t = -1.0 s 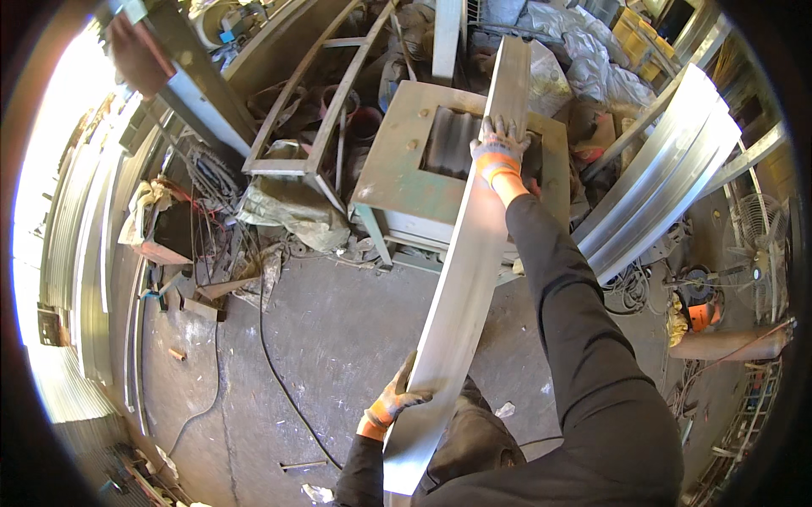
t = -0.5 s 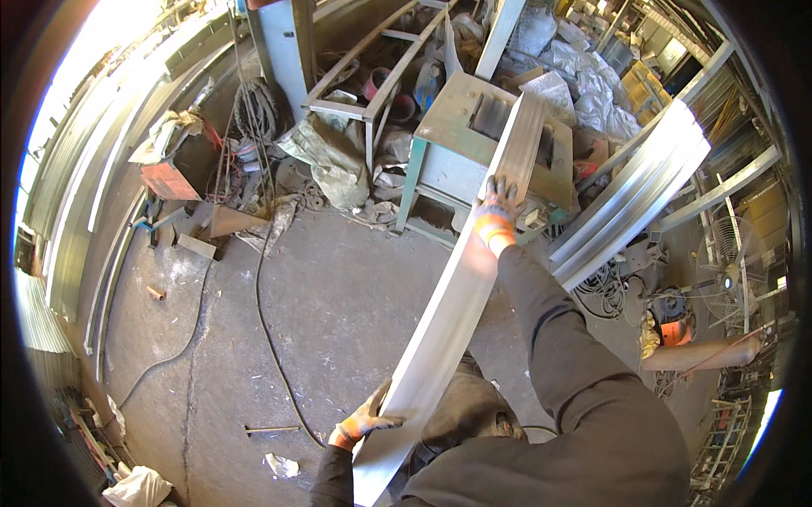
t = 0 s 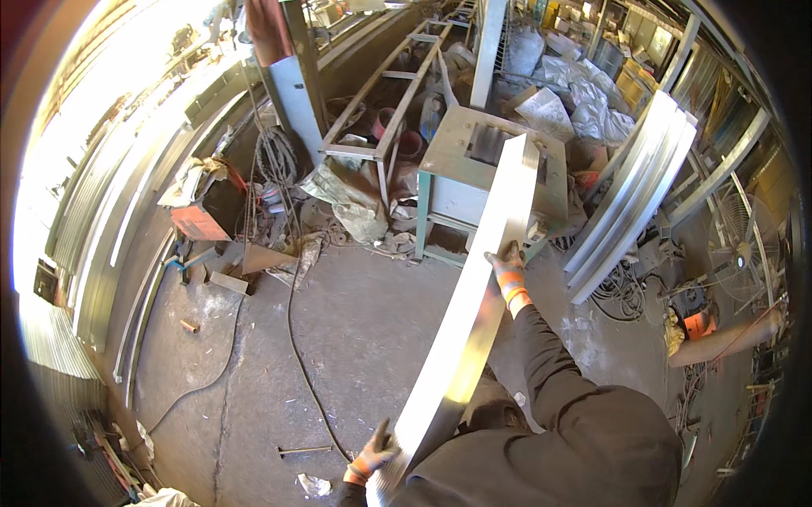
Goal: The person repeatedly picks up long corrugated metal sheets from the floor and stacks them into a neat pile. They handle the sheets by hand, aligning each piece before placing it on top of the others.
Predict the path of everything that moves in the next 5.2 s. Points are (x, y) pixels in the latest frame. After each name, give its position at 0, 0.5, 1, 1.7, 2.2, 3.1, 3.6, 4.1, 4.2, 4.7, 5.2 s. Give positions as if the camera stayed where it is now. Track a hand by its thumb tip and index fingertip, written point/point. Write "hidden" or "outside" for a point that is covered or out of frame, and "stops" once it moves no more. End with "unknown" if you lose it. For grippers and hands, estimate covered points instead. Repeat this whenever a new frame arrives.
long ribbed silver metal profile: (467, 317) (504, 217) (514, 158) (502, 183) (476, 286) (508, 204) (516, 148) (513, 150) (512, 158) (506, 255) (498, 314)
left hand: (402, 451)/(391, 422) (439, 387)/(431, 359) (500, 232)/(485, 225) (460, 325)/(450, 298) (427, 430)/(419, 396) (461, 373)/(447, 341) (506, 226)/(490, 217) (491, 245)/(478, 235) (487, 262)/(473, 248) (461, 371)/(453, 358) (435, 432)/(436, 424)
right hand: (487, 256)/(513, 242) (496, 182)/(512, 162) (513, 111)/(521, 100) (499, 150)/(508, 136) (485, 214)/(497, 193) (515, 205)/(519, 199) (512, 115)/(520, 103) (513, 123)/(521, 112) (511, 129)/(519, 117) (500, 194)/(510, 173) (496, 234)/(509, 214)

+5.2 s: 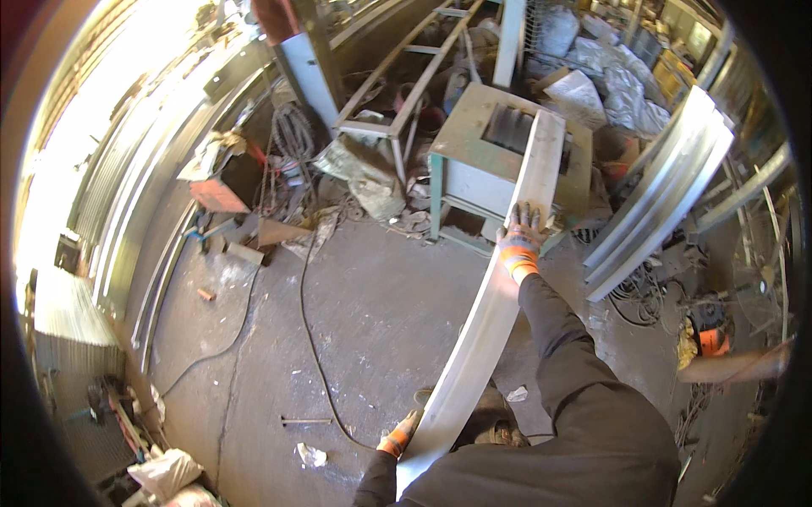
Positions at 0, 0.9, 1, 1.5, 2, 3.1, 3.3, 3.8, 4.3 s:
long ribbed silver metal profile: (488, 317) (435, 313) (385, 273) (214, 81) (278, 86) (334, 104) (335, 105) (344, 104) (344, 104)
left hand: (420, 422)/(423, 414) (341, 413)/(340, 409) (282, 359)/(260, 328) (261, 131)/(170, 117) (293, 124)/(247, 110) (346, 88)/(336, 88) (349, 84)/(329, 85) (405, 224)/(403, 230) (562, 235)/(561, 237)
right hand: (502, 227)/(518, 206) (483, 264)/(467, 249) (415, 256)/(418, 222) (286, 233)/(318, 165) (424, 220)/(431, 198) (418, 327)/(445, 336) (414, 326)/(433, 332) (441, 355)/(453, 359) (497, 394)/(497, 398)

